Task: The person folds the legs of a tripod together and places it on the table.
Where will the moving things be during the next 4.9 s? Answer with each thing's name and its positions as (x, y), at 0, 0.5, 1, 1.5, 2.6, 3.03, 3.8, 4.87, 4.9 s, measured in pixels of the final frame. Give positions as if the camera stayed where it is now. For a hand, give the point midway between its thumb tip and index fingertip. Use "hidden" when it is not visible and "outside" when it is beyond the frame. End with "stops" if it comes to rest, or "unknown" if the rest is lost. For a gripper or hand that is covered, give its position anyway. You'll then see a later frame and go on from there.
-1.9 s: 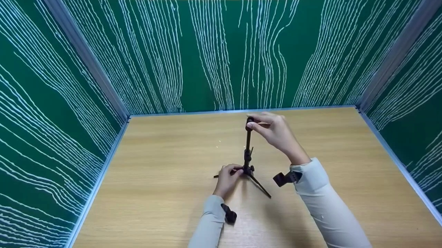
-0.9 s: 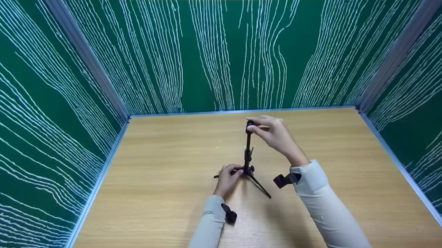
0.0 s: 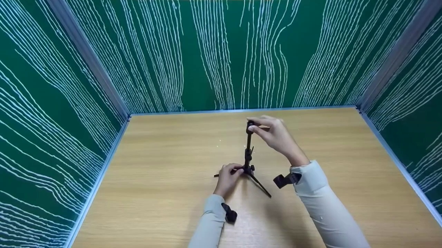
right hand: (257, 123) (256, 123) (257, 123) (257, 124) (256, 132) (255, 135) (255, 140) stops

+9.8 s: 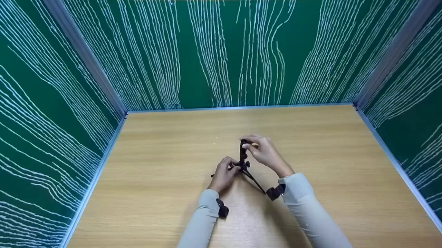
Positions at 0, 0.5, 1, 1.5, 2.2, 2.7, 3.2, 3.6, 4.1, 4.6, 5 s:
left hand: (248, 164) (248, 164) (247, 163) (247, 162) (248, 160) (248, 158) (249, 157) stops

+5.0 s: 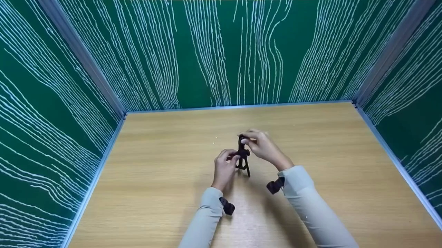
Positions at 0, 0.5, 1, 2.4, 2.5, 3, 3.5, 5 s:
left hand: (248, 152) (248, 152) (248, 152) (240, 161) stops
right hand: (249, 137) (249, 137) (249, 136) (259, 156) (259, 160) (256, 168) stops

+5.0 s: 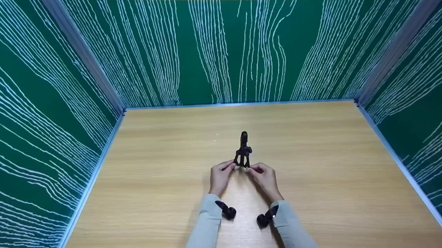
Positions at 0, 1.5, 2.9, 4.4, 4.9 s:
left hand: (244, 161) (244, 160) (245, 157) (249, 164) (254, 164)
right hand: (257, 167) (254, 167) (253, 170) (261, 158) (260, 155)

